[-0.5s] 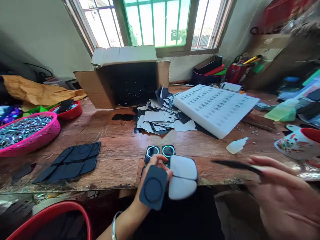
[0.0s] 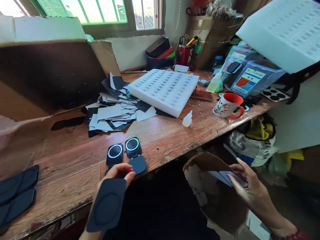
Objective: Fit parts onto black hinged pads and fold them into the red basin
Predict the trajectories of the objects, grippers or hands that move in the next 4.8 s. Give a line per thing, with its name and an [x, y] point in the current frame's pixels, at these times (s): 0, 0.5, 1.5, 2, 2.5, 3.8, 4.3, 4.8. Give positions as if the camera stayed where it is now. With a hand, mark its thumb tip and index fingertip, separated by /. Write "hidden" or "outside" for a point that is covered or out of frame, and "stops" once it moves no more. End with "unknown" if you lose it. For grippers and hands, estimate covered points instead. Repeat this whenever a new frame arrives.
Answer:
dark square cover with embossed ring: [107, 204] [95, 204] [99, 188] [59, 207] [58, 209] [63, 209] [66, 209] [59, 214]
black square cover with embossed ring: [231, 153] [196, 151] [113, 146] [107, 160] [108, 167] [104, 170] [102, 170] [102, 171]
black hinged pad with white ring: [114, 161] [113, 161] [110, 161] [102, 182] [100, 189] [104, 189] [105, 189] [100, 187]
left hand: [132, 170]/[129, 169] [121, 174]/[115, 163] [106, 175]/[95, 155] [88, 181]/[94, 174] [86, 180]/[97, 175] [90, 177]/[99, 174] [90, 177]/[99, 172] [87, 177]/[97, 172]

